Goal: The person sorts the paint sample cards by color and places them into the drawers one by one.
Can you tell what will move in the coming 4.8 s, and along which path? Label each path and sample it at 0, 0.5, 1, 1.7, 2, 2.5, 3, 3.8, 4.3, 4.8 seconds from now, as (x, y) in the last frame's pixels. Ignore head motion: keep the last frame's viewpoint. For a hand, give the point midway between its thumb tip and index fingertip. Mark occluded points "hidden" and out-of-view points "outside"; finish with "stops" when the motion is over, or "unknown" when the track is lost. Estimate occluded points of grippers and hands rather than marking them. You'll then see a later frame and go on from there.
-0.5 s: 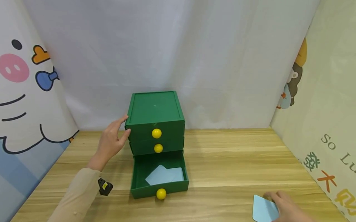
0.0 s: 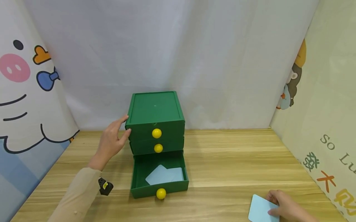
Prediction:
light blue paint sample card: (264, 210) (246, 197) (215, 175) (179, 162) (168, 165) (154, 172) (149, 176) stops
right hand: (259, 202) (244, 182) (219, 163) (185, 152) (174, 153) (162, 161) (157, 165) (156, 162) (160, 169) (161, 189)

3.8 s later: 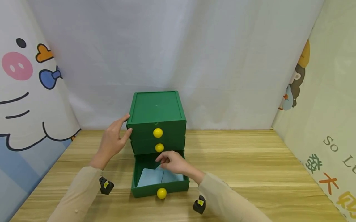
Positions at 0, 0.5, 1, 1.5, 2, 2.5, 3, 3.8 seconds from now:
green drawer with yellow knob: (161, 180) (161, 180) (161, 180) (160, 180) (161, 179) (160, 174) (160, 165) hidden
right hand: (157, 161) (161, 169) (162, 189) (163, 190) (162, 189) (161, 180) (160, 167) unknown

